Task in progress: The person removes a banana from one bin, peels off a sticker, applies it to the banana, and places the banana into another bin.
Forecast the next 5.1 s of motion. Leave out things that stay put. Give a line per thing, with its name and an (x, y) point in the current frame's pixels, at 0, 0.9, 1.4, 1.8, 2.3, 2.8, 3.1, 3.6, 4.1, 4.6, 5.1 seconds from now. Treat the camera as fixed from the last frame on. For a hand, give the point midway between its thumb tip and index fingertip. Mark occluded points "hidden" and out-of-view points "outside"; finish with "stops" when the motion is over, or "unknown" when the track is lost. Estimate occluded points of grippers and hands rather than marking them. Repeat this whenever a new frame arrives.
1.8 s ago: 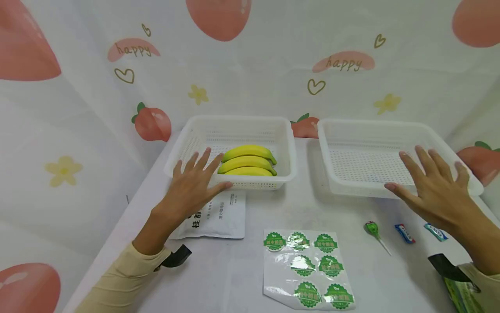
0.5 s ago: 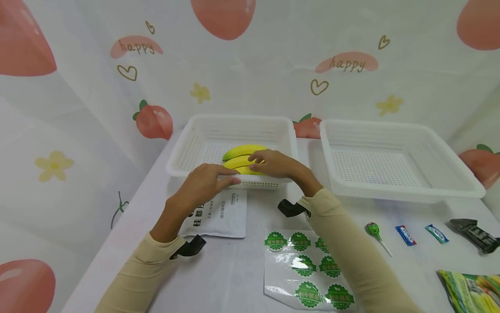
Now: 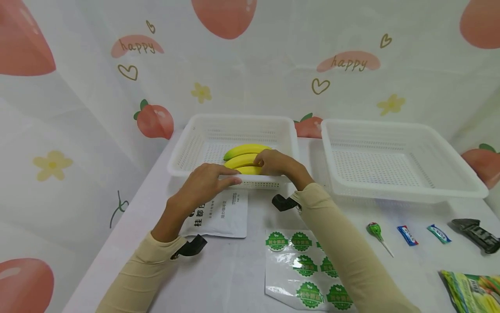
yellow banana: (250, 170) (273, 144) (298, 195) (300, 209) (304, 203) stops
round green sticker: (277, 242) (277, 242) (277, 242) (277, 242) (277, 242) (277, 242) (279, 240) (279, 237) (279, 237) (278, 237) (295, 219)
left hand: (237, 179) (238, 177) (237, 177) (238, 178) (264, 198) (277, 237) (276, 241) (277, 237) (283, 235) (287, 232) (286, 224)
right hand: (255, 170) (289, 152) (314, 201) (315, 214) (318, 207) (317, 206) (317, 207) (308, 210) (287, 246) (289, 246) (303, 228)

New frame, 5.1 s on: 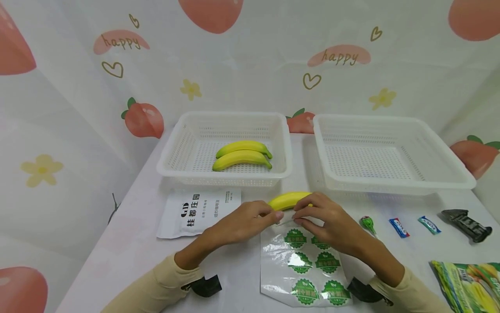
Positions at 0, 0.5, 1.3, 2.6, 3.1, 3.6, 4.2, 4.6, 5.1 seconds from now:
yellow banana: (298, 199) (298, 199) (299, 201) (300, 201) (300, 202) (300, 204) (308, 208) (307, 210) (343, 201)
round green sticker: (287, 217) (281, 209) (297, 198) (298, 200) (297, 202) (297, 203) (302, 204) (303, 208) (347, 200)
left hand: (279, 222) (277, 204) (298, 197) (295, 201) (293, 203) (295, 205) (318, 195) (330, 173) (330, 172)
right hand: (296, 225) (294, 213) (306, 199) (298, 203) (302, 206) (302, 208) (309, 214) (313, 214) (359, 201)

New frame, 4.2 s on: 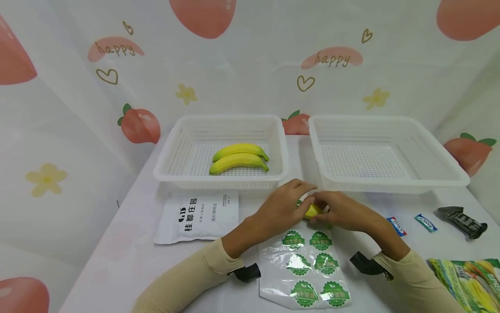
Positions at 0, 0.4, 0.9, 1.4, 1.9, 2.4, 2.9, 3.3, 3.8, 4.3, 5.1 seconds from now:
yellow banana: (305, 209) (305, 211) (340, 201) (367, 152) (365, 157) (358, 172) (356, 175) stops
round green sticker: (299, 205) (300, 210) (344, 200) (374, 152) (366, 155) (359, 168) (357, 173) stops
left hand: (314, 195) (326, 174) (326, 172) (326, 173) (326, 173) (326, 174) (326, 174) (326, 174) (316, 196) (250, 184) (229, 180)
right hand: (307, 216) (310, 215) (356, 201) (386, 161) (381, 160) (377, 171) (374, 172) (366, 169) (360, 182) (360, 182) (351, 174)

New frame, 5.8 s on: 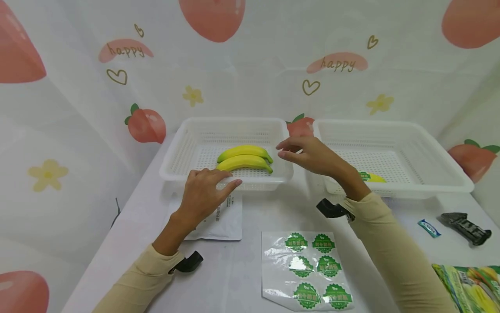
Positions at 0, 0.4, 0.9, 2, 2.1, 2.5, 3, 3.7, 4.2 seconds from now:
yellow banana: (245, 162) (245, 162) (244, 162) (238, 150) (239, 146) (262, 149) (291, 197) (297, 208) (297, 206)
left hand: (233, 181) (234, 180) (233, 181) (234, 181) (234, 181) (234, 181) (234, 181) (241, 183) (281, 235)
right hand: (277, 153) (252, 153) (244, 157) (251, 154) (254, 150) (282, 156) (307, 202) (309, 211) (307, 209)

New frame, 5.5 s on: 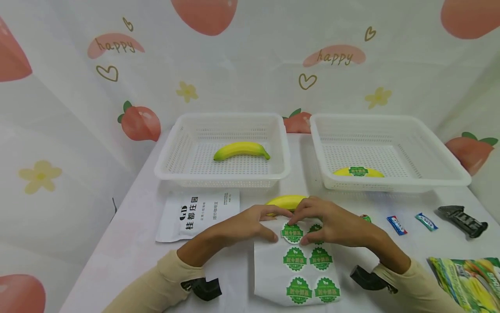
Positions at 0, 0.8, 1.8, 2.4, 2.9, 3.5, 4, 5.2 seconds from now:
round green sticker: (292, 233) (293, 224) (288, 209) (293, 201) (293, 201) (294, 202) (294, 205) (293, 208)
left hand: (284, 230) (283, 234) (281, 214) (288, 202) (287, 202) (291, 205) (290, 206) (292, 211)
right hand: (292, 237) (300, 231) (295, 206) (299, 201) (298, 200) (293, 207) (299, 210) (305, 214)

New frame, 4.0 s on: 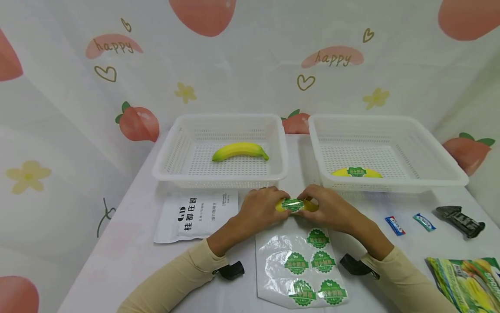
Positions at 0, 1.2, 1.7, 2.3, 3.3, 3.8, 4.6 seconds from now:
yellow banana: (294, 205) (295, 209) (296, 211) (297, 214) (366, 184) (366, 136) (354, 158)
round green sticker: (293, 205) (291, 209) (292, 210) (293, 212) (371, 184) (371, 134) (354, 156)
left hand: (288, 207) (291, 211) (290, 211) (327, 173) stops
right hand: (298, 210) (304, 215) (306, 217) (307, 218) (386, 188) (385, 142) (372, 160)

